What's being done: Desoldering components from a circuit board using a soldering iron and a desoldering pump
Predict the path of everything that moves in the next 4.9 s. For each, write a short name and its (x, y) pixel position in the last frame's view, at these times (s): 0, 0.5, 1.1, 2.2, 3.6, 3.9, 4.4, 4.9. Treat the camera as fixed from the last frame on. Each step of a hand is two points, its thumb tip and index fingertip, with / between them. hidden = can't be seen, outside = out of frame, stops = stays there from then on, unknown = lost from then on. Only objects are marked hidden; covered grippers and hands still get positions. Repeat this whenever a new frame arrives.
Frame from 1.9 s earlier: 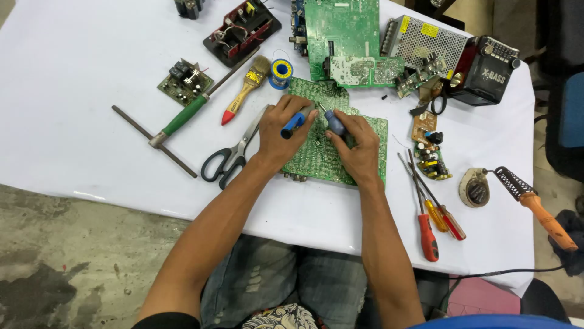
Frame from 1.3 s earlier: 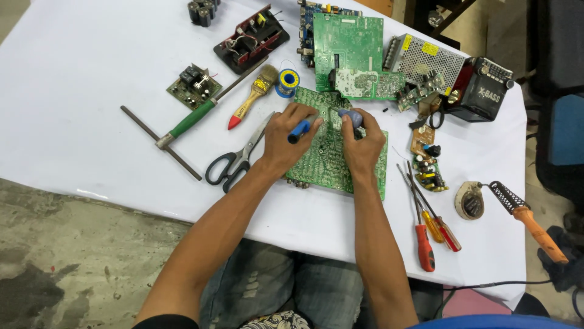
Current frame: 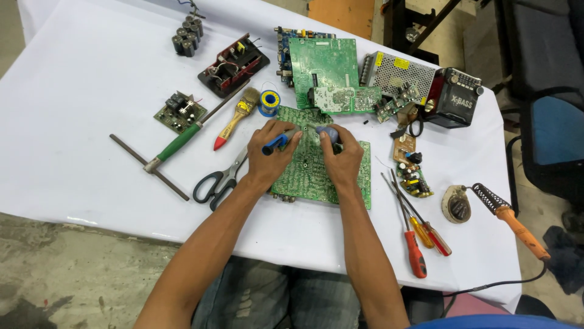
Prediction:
blue desoldering pump: (279, 142) (279, 142) (277, 142) (279, 140) (267, 136) (273, 138) stops
soldering tool with gray-blue handle: (328, 133) (331, 133) (332, 132) (334, 135) (327, 130) (316, 136) (331, 128) (318, 136)
left hand: (301, 132)/(295, 127) (301, 131)/(296, 127) (299, 131)/(293, 127) (306, 138)/(295, 138) (292, 125)/(283, 126) (293, 127)/(288, 125) (299, 129)/(292, 127) (294, 124)/(290, 122)
right hand: (324, 133)/(330, 127) (328, 133)/(329, 130) (327, 132)/(333, 126) (331, 133)/(332, 131) (323, 132)/(331, 121) (310, 139)/(317, 125) (327, 131)/(336, 120) (309, 141)/(318, 126)

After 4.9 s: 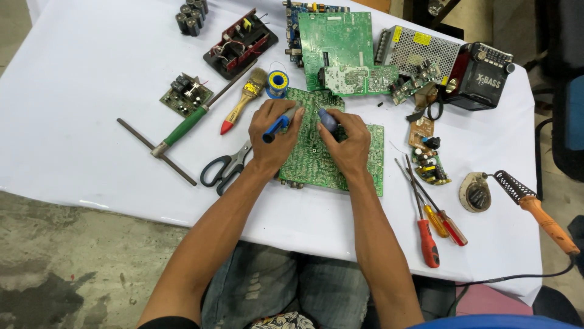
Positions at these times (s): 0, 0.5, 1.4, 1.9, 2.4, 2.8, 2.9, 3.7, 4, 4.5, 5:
blue desoldering pump: (279, 125) (278, 121) (269, 106) (270, 102) (269, 102) (274, 106) (274, 107) (276, 114) (281, 117) (274, 111) (280, 107)
soldering tool with gray-blue handle: (328, 120) (333, 125) (333, 128) (334, 125) (335, 122) (330, 123) (330, 122) (337, 126) stops
left hand: (302, 107)/(297, 105) (299, 108)/(292, 111) (298, 106)/(284, 112) (298, 106)/(283, 115) (301, 107)/(286, 118) (302, 109)/(287, 117) (301, 107)/(286, 116) (304, 111)/(290, 118) (308, 114)/(292, 117) (305, 110)/(290, 122) (306, 124)/(292, 131)
right hand: (318, 125)/(328, 109) (330, 122)/(332, 115) (331, 122)/(330, 121) (334, 121)/(332, 118) (335, 119)/(334, 115) (328, 121)/(330, 115) (328, 121)/(330, 115) (336, 121)/(335, 119) (342, 119)/(343, 116) (335, 121)/(336, 117) (339, 120)/(337, 118)

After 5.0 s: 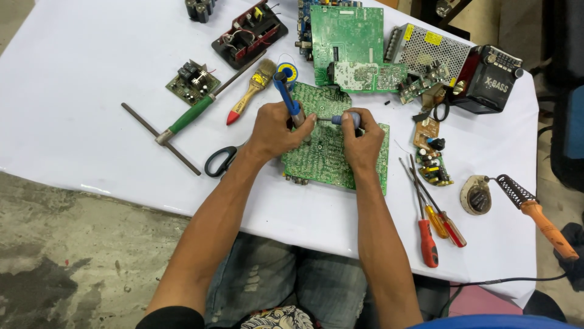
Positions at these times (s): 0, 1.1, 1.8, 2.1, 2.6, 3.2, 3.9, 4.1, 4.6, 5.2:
blue desoldering pump: (289, 100) (284, 102) (288, 106) (284, 110) (284, 117) (288, 114) (288, 112) (293, 106) (289, 106) (290, 102)
soldering tool with gray-blue handle: (347, 120) (344, 120) (342, 120) (346, 117) (352, 116) (348, 113) (331, 118) (330, 119) (337, 115) (342, 111)
left hand: (315, 117)/(301, 124) (314, 110)/(291, 121) (319, 112)/(295, 122) (317, 108)/(294, 120) (322, 114)/(299, 119) (323, 112)/(301, 116) (318, 109)/(298, 102) (319, 111)/(301, 102) (315, 103)/(305, 96) (315, 105)/(304, 101)
right hand: (347, 116)/(345, 113) (341, 116)/(342, 114) (341, 115)/(341, 113) (341, 115)/(346, 110) (347, 113)/(352, 109) (343, 111)/(350, 106) (324, 123)/(334, 109) (322, 125)/(332, 111) (331, 116)/(339, 105) (337, 112)/(344, 101)

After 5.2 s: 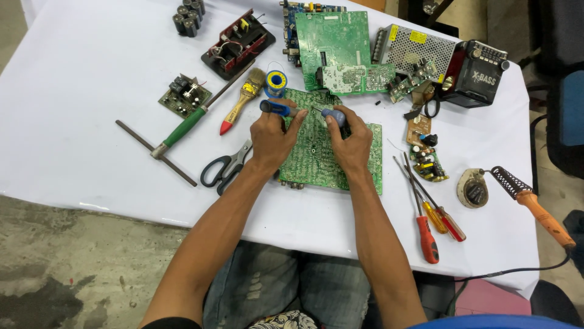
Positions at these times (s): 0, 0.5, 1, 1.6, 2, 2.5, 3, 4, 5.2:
blue desoldering pump: (281, 110) (279, 109) (283, 111) (285, 113) (284, 111) (283, 114) (285, 114) (295, 118) (295, 123)
soldering tool with gray-blue handle: (333, 115) (333, 119) (337, 117) (339, 117) (334, 116) (336, 120) (341, 120) (356, 119) (367, 123)
left hand: (305, 111)/(294, 108) (302, 110)/(292, 112) (304, 112)/(295, 110) (306, 113)/(296, 111) (306, 114)/(295, 112) (305, 111)/(295, 108) (305, 113)/(297, 113) (315, 122)/(307, 118) (324, 128)/(315, 124)
right hand: (328, 117)/(334, 106) (329, 119)/(334, 111) (332, 117)/(337, 109) (333, 117)/(338, 108) (328, 118)/(336, 107) (329, 118)/(334, 110) (335, 119)/(339, 112) (348, 118)/(355, 110) (370, 115)/(365, 120)

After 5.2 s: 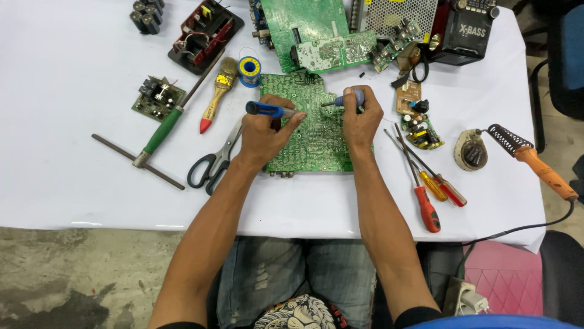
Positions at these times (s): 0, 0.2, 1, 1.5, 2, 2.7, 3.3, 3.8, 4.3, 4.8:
blue desoldering pump: (272, 111) (273, 107) (267, 102) (263, 101) (257, 96) (258, 103) (258, 106) (258, 106) (260, 109) (265, 110)
soldering tool with gray-blue handle: (349, 99) (339, 100) (326, 110) (322, 104) (323, 100) (317, 105) (310, 102) (311, 102) (317, 100) (334, 95)
left hand: (302, 111)/(292, 108) (303, 112)/(291, 108) (293, 106)/(282, 107) (289, 101)/(277, 103) (284, 98)/(274, 102) (282, 97)/(272, 99) (276, 95)/(269, 95) (279, 95)/(272, 93) (286, 99)/(277, 96) (296, 104)/(288, 99)
right hand: (352, 90)/(347, 95) (337, 93)/(336, 96) (319, 104)/(315, 105) (318, 104)/(317, 97) (319, 101)/(321, 92) (310, 108)/(313, 94) (303, 112)/(309, 90) (305, 112)/(307, 91) (315, 107)/(318, 87) (332, 97)/(334, 86)

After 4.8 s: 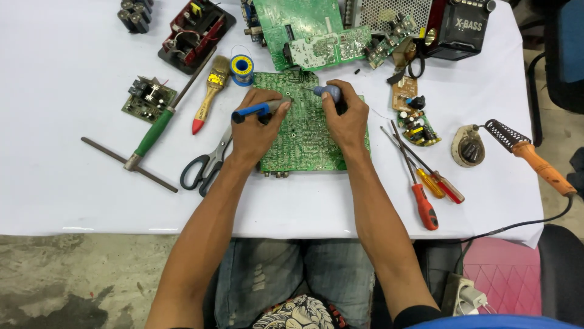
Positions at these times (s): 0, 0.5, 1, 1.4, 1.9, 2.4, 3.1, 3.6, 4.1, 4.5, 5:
blue desoldering pump: (258, 110) (259, 110) (258, 107) (259, 107) (263, 101) (270, 102) (259, 99) (246, 93) (249, 93) (255, 101) (253, 96)
soldering tool with gray-blue handle: (328, 92) (336, 94) (326, 102) (333, 104) (337, 102) (337, 99) (323, 106) (318, 104) (316, 101) (321, 96) (325, 102)
left hand: (290, 102)/(281, 98) (292, 106)/(284, 102) (293, 116)/(288, 111) (289, 125)/(287, 118) (290, 120)/(286, 116) (299, 125)/(293, 123) (292, 116)/(285, 114) (277, 101)/(268, 102) (278, 104)/(269, 105) (284, 103)/(275, 99) (284, 104)/(274, 101)
right hand: (327, 95)/(328, 84) (334, 94)/(335, 90) (321, 97)/(319, 98) (329, 98)/(328, 98) (332, 95)/(330, 100) (333, 91)/(329, 96) (319, 102)/(316, 102) (314, 102)/(311, 98) (313, 103)/(311, 92) (317, 96)/(318, 86) (322, 99)/(321, 94)

